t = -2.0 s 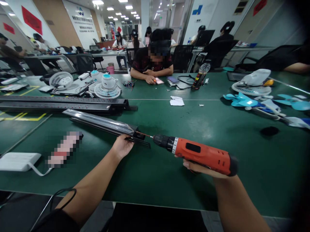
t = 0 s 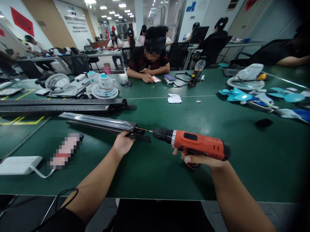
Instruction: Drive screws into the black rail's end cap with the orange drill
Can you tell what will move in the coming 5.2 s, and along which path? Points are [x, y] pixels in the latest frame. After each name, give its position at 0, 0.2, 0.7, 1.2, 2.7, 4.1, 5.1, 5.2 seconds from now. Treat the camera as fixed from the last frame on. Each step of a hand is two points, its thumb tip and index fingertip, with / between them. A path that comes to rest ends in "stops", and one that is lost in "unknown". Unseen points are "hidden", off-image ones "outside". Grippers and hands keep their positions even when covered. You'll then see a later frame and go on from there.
left hand: [131, 130]/[133, 126] [131, 131]/[130, 129] [130, 132]/[128, 129] [129, 129]/[130, 124] [115, 125]/[125, 122] [115, 123]/[126, 127] stops

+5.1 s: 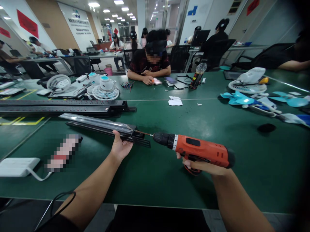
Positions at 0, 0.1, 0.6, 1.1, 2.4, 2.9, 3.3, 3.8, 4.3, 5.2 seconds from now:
right hand: [183, 161]/[179, 155] [183, 161]/[179, 156] [184, 162]/[178, 155] [185, 162]/[181, 158] [185, 164]/[178, 154] [184, 162]/[178, 153] [183, 161]/[178, 152] [183, 161]/[180, 155] [182, 162]/[179, 153] [187, 161]/[179, 141]

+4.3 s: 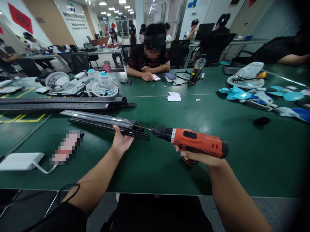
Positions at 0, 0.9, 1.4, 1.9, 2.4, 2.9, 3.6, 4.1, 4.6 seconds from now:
orange cordless drill: [195, 142] [194, 140] [194, 137] [191, 134] [187, 127] [191, 134] stops
right hand: [180, 152]/[177, 145] [184, 152]/[177, 134] [182, 149]/[177, 139] [178, 148]/[174, 139] [180, 142]/[174, 133] [180, 148]/[175, 138] [178, 145]/[174, 138] [178, 147]/[173, 137] [180, 145]/[174, 135]

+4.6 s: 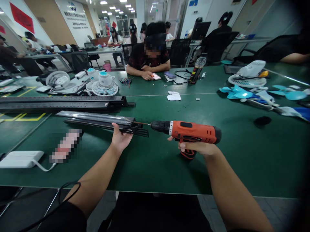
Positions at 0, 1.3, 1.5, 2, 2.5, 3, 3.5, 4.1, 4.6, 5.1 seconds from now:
right hand: [179, 144]/[173, 134] [179, 148]/[172, 137] [180, 149]/[173, 140] [178, 146]/[173, 137] [178, 147]/[172, 139] stops

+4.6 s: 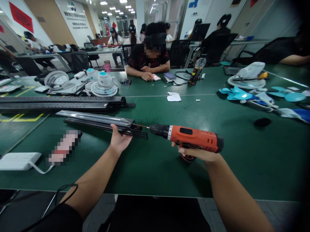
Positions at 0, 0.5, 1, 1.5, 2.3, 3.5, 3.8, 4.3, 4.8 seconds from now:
right hand: [178, 149]/[173, 142] [177, 150]/[173, 142] [177, 147]/[174, 135] [177, 148]/[173, 133] [180, 155]/[175, 147] [180, 152]/[173, 145] [179, 151]/[175, 146] [180, 150]/[174, 142] [180, 151]/[173, 143]

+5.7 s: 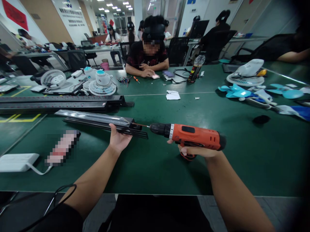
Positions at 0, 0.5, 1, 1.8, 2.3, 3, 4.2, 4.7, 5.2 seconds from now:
right hand: [180, 149]/[171, 139] [180, 150]/[175, 145] [184, 152]/[173, 141] [187, 153]/[174, 143] [192, 156]/[177, 142] [183, 153]/[173, 142] [182, 153]/[181, 150] [183, 155]/[176, 145] [180, 152]/[176, 147]

